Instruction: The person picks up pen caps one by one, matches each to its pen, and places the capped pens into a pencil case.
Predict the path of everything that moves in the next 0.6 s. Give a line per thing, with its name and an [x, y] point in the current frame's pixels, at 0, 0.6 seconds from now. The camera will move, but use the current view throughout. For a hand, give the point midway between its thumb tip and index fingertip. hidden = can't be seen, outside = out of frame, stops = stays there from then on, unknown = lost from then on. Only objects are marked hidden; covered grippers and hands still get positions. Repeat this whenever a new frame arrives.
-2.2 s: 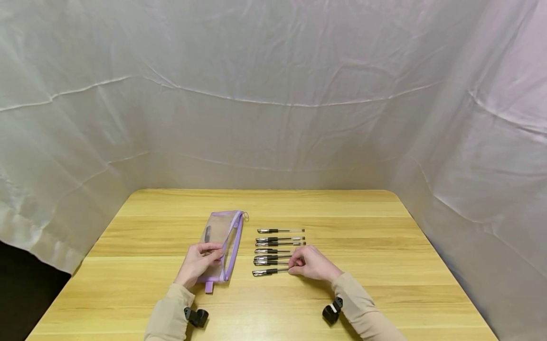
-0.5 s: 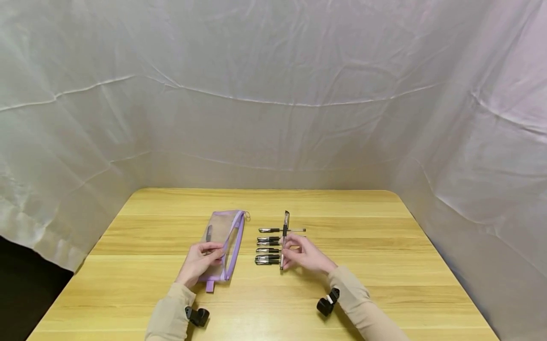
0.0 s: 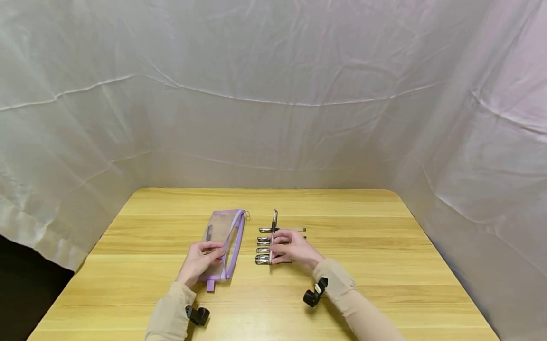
black gel pen: [273, 238] [247, 241]
right hand: [270, 244] [246, 247]

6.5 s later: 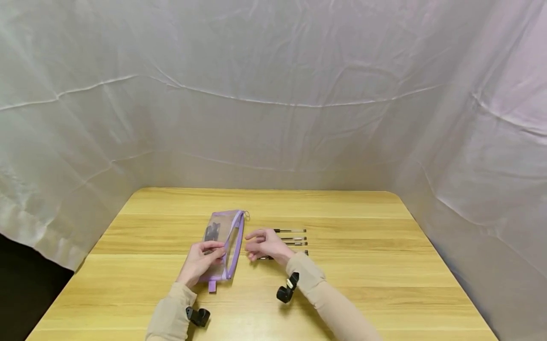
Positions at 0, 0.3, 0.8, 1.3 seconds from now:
right hand: [247, 243] [267, 254] [288, 261] [290, 259]

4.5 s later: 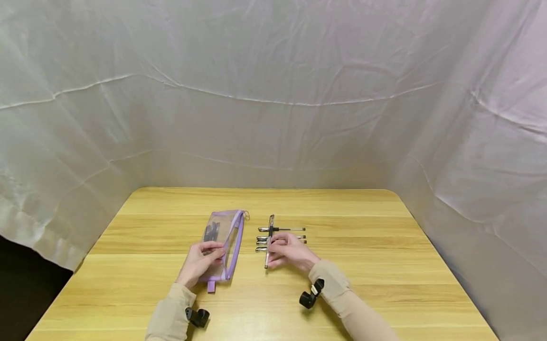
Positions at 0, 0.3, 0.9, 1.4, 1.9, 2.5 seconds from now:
black gel pen: [269, 242] [256, 242] hidden hidden hidden hidden
black gel pen: [263, 249] [263, 249] [263, 249] [263, 249] [263, 249] [280, 250]
right hand: [269, 248] [255, 248] [244, 243] [283, 249] [292, 250] [291, 251]

